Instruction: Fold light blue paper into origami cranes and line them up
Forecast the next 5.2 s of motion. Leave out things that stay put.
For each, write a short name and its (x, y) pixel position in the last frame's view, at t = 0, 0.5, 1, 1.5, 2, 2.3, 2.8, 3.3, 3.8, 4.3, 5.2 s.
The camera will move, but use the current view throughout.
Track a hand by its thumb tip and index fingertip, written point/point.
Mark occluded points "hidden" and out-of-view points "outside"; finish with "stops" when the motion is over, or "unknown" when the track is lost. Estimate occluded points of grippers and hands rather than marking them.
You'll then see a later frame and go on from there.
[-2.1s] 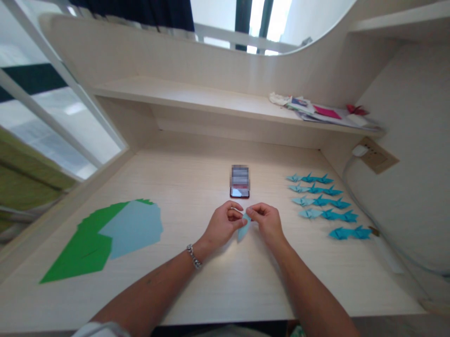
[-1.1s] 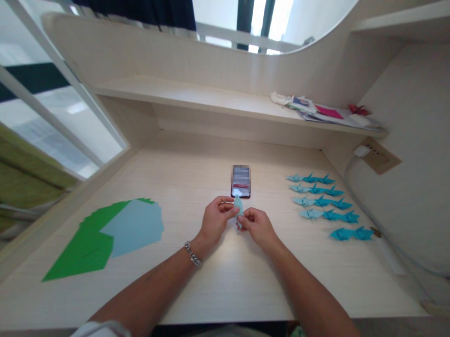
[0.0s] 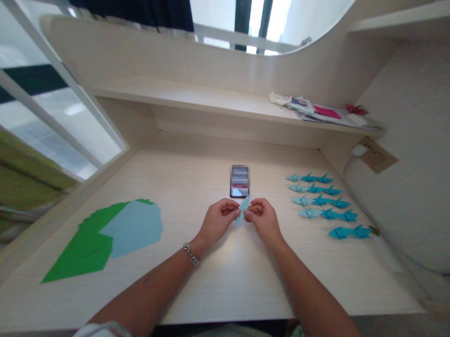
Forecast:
right hand: (245, 212)/(252, 205) (245, 211)/(248, 209) (245, 211)/(247, 208) (244, 212)/(246, 208) (243, 216)/(244, 212) (244, 217)/(244, 212) (246, 215)/(245, 214) (243, 218)/(247, 213) (242, 217)/(248, 214) (243, 215)/(249, 214) (243, 211)/(249, 209)

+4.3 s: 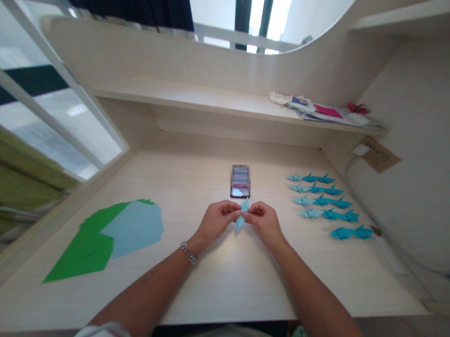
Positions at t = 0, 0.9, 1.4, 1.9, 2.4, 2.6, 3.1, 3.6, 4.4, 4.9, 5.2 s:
light blue origami crane: (243, 214) (242, 211) (243, 207) (242, 216) (242, 219) (243, 218) (241, 221) (241, 222) (244, 216) (244, 204) (239, 204)
left hand: (242, 214)/(243, 211) (241, 211)/(237, 205) (242, 212)/(242, 205) (241, 216)/(242, 212) (240, 218)/(242, 215) (241, 216)/(243, 212) (241, 216)/(242, 215) (242, 217)/(241, 213) (244, 214)/(245, 219) (241, 210)/(236, 210) (241, 209)/(242, 207)
right hand: (243, 215)/(250, 214) (244, 211)/(249, 209) (243, 211)/(242, 207) (244, 216)/(244, 210) (246, 213)/(245, 213) (245, 216)/(246, 212) (244, 217)/(243, 215) (243, 217)/(246, 215) (246, 210)/(246, 213) (248, 208)/(248, 205) (243, 213)/(242, 208)

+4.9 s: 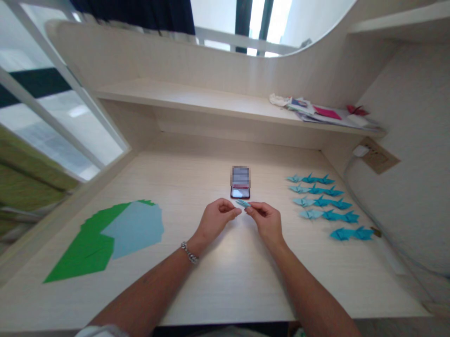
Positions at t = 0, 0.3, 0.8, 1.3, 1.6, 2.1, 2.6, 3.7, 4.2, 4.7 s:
light blue origami crane: (243, 205) (239, 205) (240, 205) (241, 205) (242, 205) (243, 208) (242, 214) stops
right hand: (248, 209)/(248, 205) (243, 214)/(242, 209) (243, 213)/(241, 207) (245, 213)/(244, 208) (243, 213)/(244, 208) (245, 212)/(245, 208) (244, 211)/(243, 212) (244, 210)/(243, 214) (245, 210)/(243, 210) (246, 213)/(245, 209)

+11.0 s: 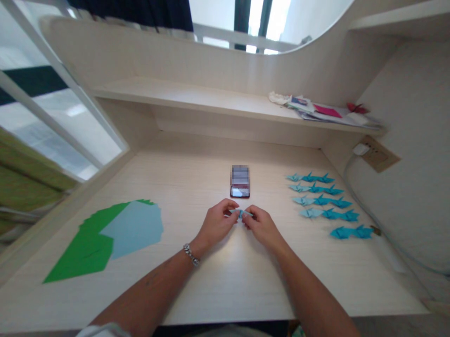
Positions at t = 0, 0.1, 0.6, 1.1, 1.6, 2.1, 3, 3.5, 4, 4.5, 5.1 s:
light blue origami crane: (241, 214) (242, 214) (242, 216) (244, 208) (244, 216) (246, 212) (246, 210) (247, 206) (246, 205) (244, 200) (246, 201)
left hand: (240, 213)/(240, 210) (241, 214)/(240, 217) (242, 214)/(240, 223) (238, 206)/(238, 215) (243, 212)/(241, 222) (242, 210)/(238, 219) (240, 209)/(236, 218) (237, 205)/(234, 214) (234, 204)/(234, 211) (235, 202)/(234, 208) (239, 205)/(237, 213)
right hand: (244, 215)/(244, 220) (244, 215)/(244, 220) (243, 215)/(245, 223) (252, 208)/(252, 214) (245, 212)/(248, 220) (252, 209)/(252, 216) (255, 205)/(256, 213) (256, 202)/(258, 209) (257, 203)/(259, 210) (262, 198)/(260, 207) (249, 209)/(249, 207)

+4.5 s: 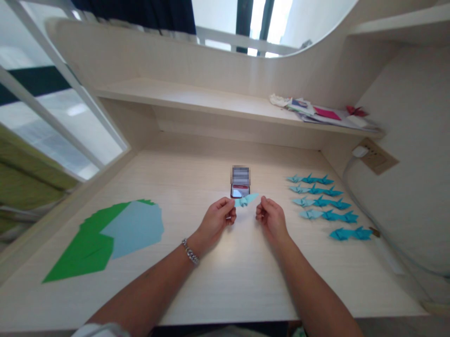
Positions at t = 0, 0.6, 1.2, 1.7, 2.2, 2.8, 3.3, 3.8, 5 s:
light blue origami crane: (245, 200) (246, 201) (255, 198) (310, 227) (320, 232) (320, 231) (321, 231) stops
left hand: (235, 202)/(234, 209) (240, 206)/(237, 214) (235, 205)/(233, 211) (237, 207)/(235, 209) (240, 210)/(236, 210) stops
right hand: (262, 198)/(260, 208) (249, 209)/(249, 207) (260, 203)/(259, 203) (311, 235)/(310, 233) (323, 239)/(321, 236) (323, 240)/(321, 236) (323, 241)/(321, 237) (319, 246)/(318, 245) (259, 212)/(254, 218)

